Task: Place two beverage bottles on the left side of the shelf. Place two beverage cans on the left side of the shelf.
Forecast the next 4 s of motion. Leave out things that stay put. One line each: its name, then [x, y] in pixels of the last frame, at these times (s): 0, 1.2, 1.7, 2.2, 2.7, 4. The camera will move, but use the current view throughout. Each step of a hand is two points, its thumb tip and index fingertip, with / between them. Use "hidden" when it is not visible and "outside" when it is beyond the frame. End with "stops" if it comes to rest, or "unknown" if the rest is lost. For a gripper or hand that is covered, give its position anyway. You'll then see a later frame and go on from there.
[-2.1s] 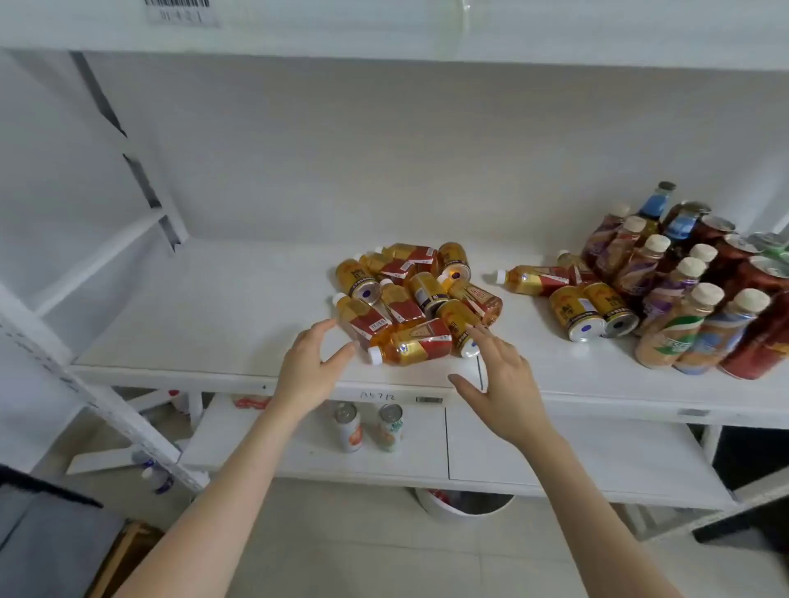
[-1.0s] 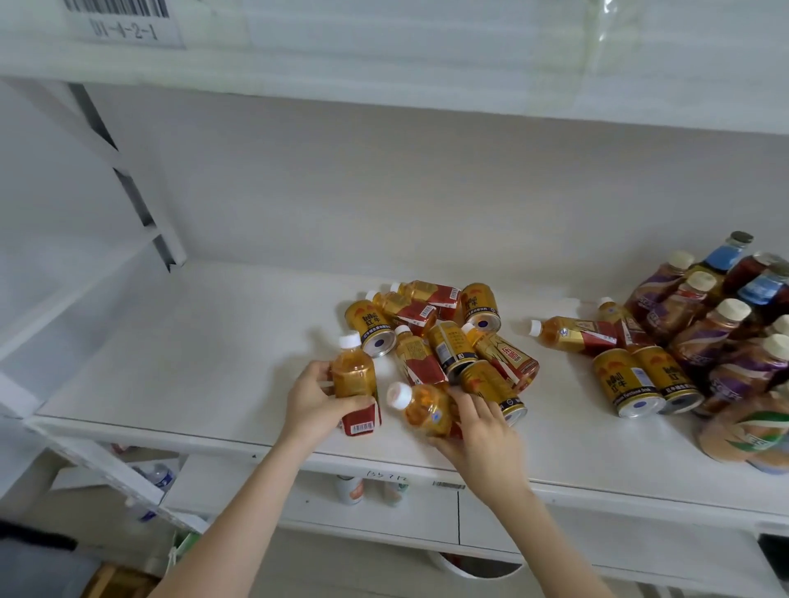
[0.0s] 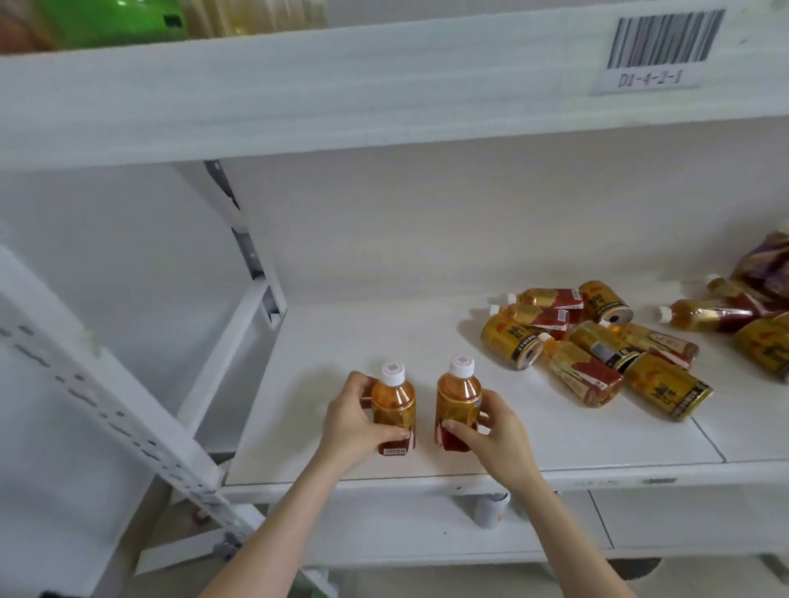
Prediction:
amber tea bottle with red label: [393, 412] [317, 325] stops
amber tea bottle with red label: [457, 406] [351, 319] stops
left hand: [408, 434]/[380, 393] [329, 341]/[309, 311] [325, 343]/[302, 309] [344, 394]/[332, 346] [508, 448]/[485, 395] [646, 344]/[580, 326]
right hand: [447, 425]/[462, 395] [345, 334]/[357, 311] [348, 343]/[372, 306] [404, 393]/[426, 340] [567, 429]/[593, 371] [677, 398]/[676, 366]

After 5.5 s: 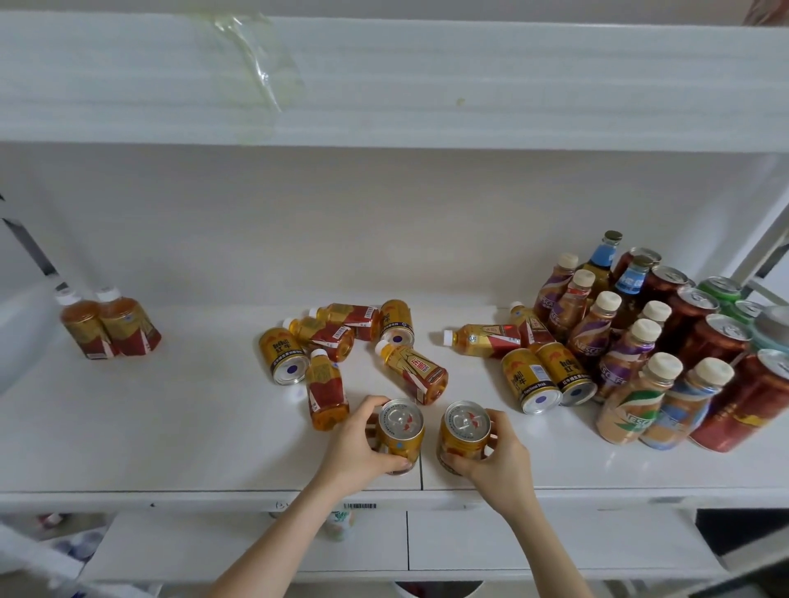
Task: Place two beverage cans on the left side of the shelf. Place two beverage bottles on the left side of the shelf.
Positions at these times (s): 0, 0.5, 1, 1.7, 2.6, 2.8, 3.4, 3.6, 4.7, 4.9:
gold drink can: [399, 435] [320, 434] [172, 406] [157, 341] [168, 327] stops
gold drink can: [465, 435] [387, 435] [243, 414] [205, 342] [212, 328] [209, 328] stops
left hand: [413, 467]/[399, 407] [330, 467]/[321, 400] [172, 439]/[171, 381] [165, 353]/[152, 318] [172, 338]/[148, 311] [168, 343]/[141, 307] [117, 413]/[116, 362] [108, 450]/[113, 395] [342, 384]/[313, 361] [337, 369]/[324, 369]
right hand: [441, 459]/[470, 421] [360, 461]/[392, 408] [209, 439]/[247, 395] [181, 354]/[215, 326] [192, 343]/[225, 319] [185, 346]/[231, 315] [162, 409]/[200, 352] [163, 448]/[209, 383] [417, 391]/[439, 344] [406, 388]/[423, 345]

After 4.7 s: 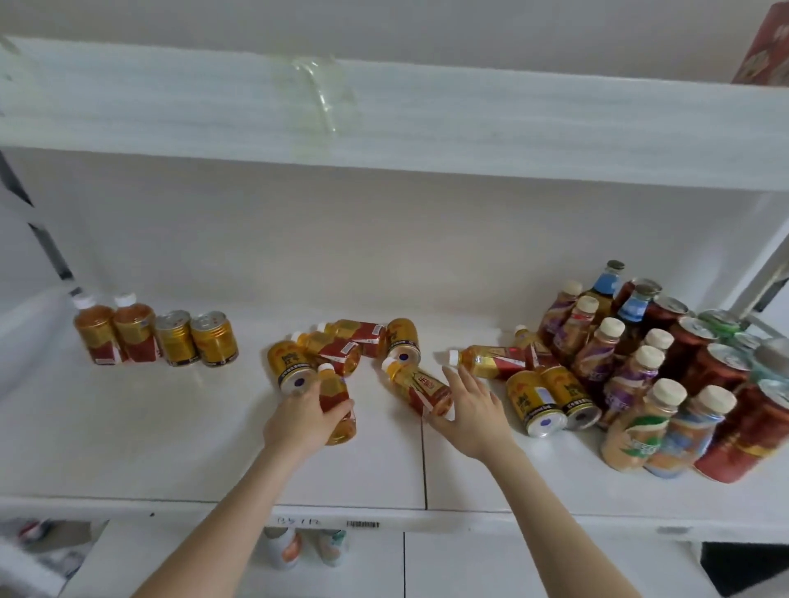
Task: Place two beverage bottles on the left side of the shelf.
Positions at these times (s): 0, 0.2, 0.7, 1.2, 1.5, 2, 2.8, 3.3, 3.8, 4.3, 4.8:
amber tea bottle with red label: [334, 404] [332, 405] [343, 404] [385, 415] [390, 417] [330, 432] [112, 414] [60, 367] [89, 350] [86, 351] [75, 351]
amber tea bottle with red label: [418, 387] [413, 383] [414, 383] [443, 406] [451, 416] [399, 430] [162, 406] [111, 364] [138, 352] [134, 351] [120, 350]
left hand: [350, 398]/[322, 374] [346, 383]/[332, 382] [359, 398]/[339, 389] [400, 441]/[376, 396] [405, 443]/[382, 395] [342, 462]/[318, 410] [120, 439]/[98, 392] [65, 386]/[48, 352] [88, 371]/[77, 336] [89, 369]/[83, 336] [53, 377]/[49, 338]
right hand: [424, 407]/[447, 362] [413, 405]/[430, 363] [404, 392]/[428, 381] [431, 431]/[449, 395] [430, 434]/[458, 402] [375, 455]/[408, 414] [128, 433]/[177, 386] [84, 382]/[124, 346] [123, 373]/[154, 347] [124, 372]/[148, 350] [108, 393]/[142, 346]

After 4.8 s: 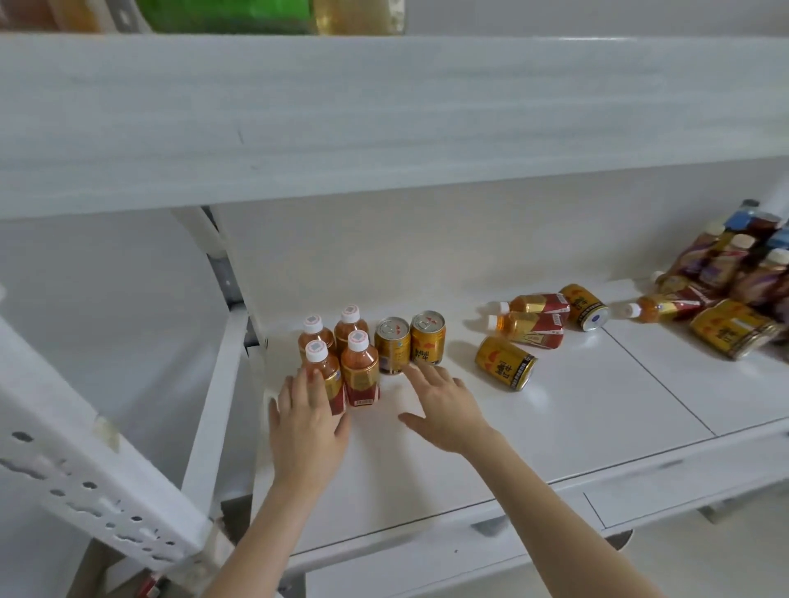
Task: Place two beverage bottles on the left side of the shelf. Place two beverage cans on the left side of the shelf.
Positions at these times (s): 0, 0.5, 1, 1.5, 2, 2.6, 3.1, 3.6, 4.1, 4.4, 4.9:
gold drink can: [505, 363] [505, 363] [505, 363] [505, 363] [511, 363] [584, 359] [618, 369] [654, 379] [604, 392] [563, 398] [461, 399]
gold drink can: [583, 307] [583, 307] [583, 307] [583, 307] [584, 307] [609, 321] [632, 338] [676, 357] [640, 377] [600, 386] [506, 382]
left hand: [350, 409]/[316, 371] [472, 421]/[441, 383] [610, 426]/[567, 397] [577, 365]/[536, 345] [516, 349]/[483, 363] [597, 377]/[572, 356] [640, 387]/[599, 371] [676, 400]/[632, 378] [624, 416]/[585, 390] [580, 425]/[544, 395] [482, 426]/[444, 398]
right hand: [398, 412]/[404, 359] [521, 419]/[529, 363] [634, 411]/[633, 356] [649, 341]/[650, 308] [584, 296]/[587, 301] [611, 344]/[612, 317] [634, 354]/[634, 329] [682, 379]/[681, 346] [639, 401]/[646, 366] [594, 407]/[603, 370] [500, 403]/[508, 365]

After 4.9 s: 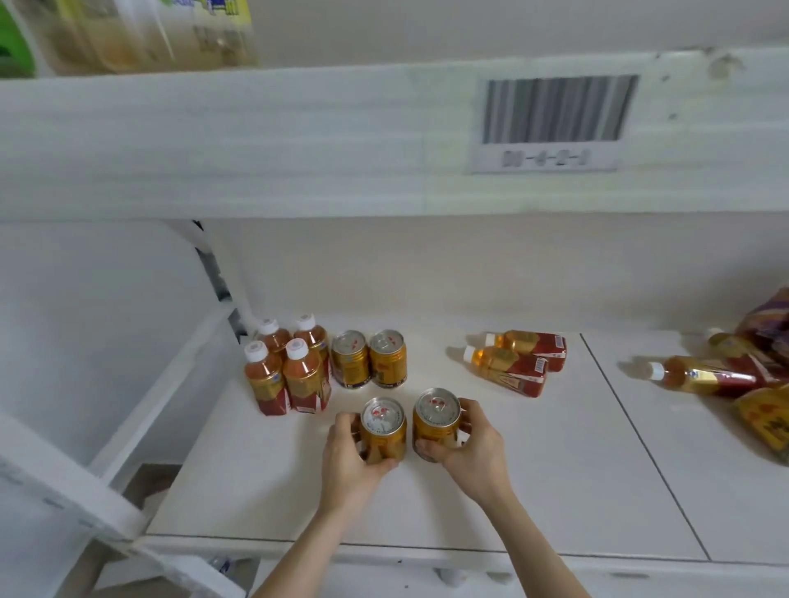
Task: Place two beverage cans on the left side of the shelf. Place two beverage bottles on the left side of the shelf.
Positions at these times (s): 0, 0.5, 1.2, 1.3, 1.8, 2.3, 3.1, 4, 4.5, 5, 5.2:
gold drink can: [383, 429] [344, 402] [348, 387] stops
gold drink can: [436, 423] [394, 400] [392, 387] stops
amber tea bottle with red label: [508, 369] [508, 369] [508, 369] [508, 369] [508, 369] [508, 369] [508, 369] [508, 367] [541, 376] [590, 419] [595, 429]
amber tea bottle with red label: [528, 346] [528, 346] [528, 346] [528, 346] [528, 346] [528, 346] [528, 346] [523, 344] [575, 362] [631, 402] [641, 410]
left hand: [401, 464]/[369, 424] [359, 432]/[337, 391] [357, 411]/[340, 388] [356, 412]/[341, 389] [353, 430]/[337, 397] [392, 461]/[386, 412] [577, 446]/[530, 408] [535, 362]/[512, 364] [564, 410]/[527, 380] [618, 451]/[590, 409] [621, 461]/[593, 417]
right hand: [417, 444]/[445, 404] [373, 416]/[406, 385] [378, 401]/[405, 377] [378, 401]/[405, 377] [374, 405]/[417, 369] [453, 445]/[487, 396] [612, 447]/[623, 387] [544, 359]/[542, 334] [585, 393]/[584, 363] [616, 430]/[632, 400] [627, 434]/[642, 404]

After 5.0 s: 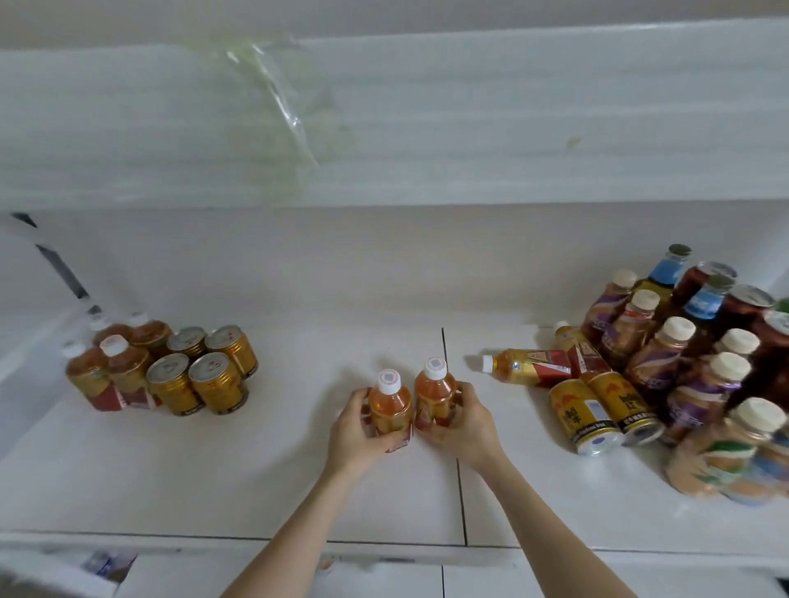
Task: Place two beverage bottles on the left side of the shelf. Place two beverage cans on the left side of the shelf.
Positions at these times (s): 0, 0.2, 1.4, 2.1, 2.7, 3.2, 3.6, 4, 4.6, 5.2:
amber tea bottle with red label: [391, 411] [393, 421] [205, 490] [51, 436] [84, 407] [81, 408] [81, 408] [81, 408] [81, 408] hidden
amber tea bottle with red label: [435, 395] [437, 402] [249, 487] [83, 427] [124, 403] [111, 403] [111, 403] [111, 403] [111, 403] hidden
left hand: [408, 441]/[386, 401] [407, 451]/[386, 409] [203, 527]/[200, 463] [55, 460]/[48, 418] [79, 432]/[88, 398] [51, 444]/[40, 391] [99, 484]/[111, 429] [235, 508]/[229, 458] [424, 522]/[411, 464] [576, 435]/[536, 412]
right hand: [419, 421]/[442, 392] [424, 425]/[443, 396] [226, 516]/[269, 469] [62, 454]/[101, 413] [116, 427]/[144, 397] [110, 439]/[146, 402] [163, 464]/[206, 413] [266, 492]/[306, 430] [498, 493]/[532, 442] [630, 396]/[634, 383]

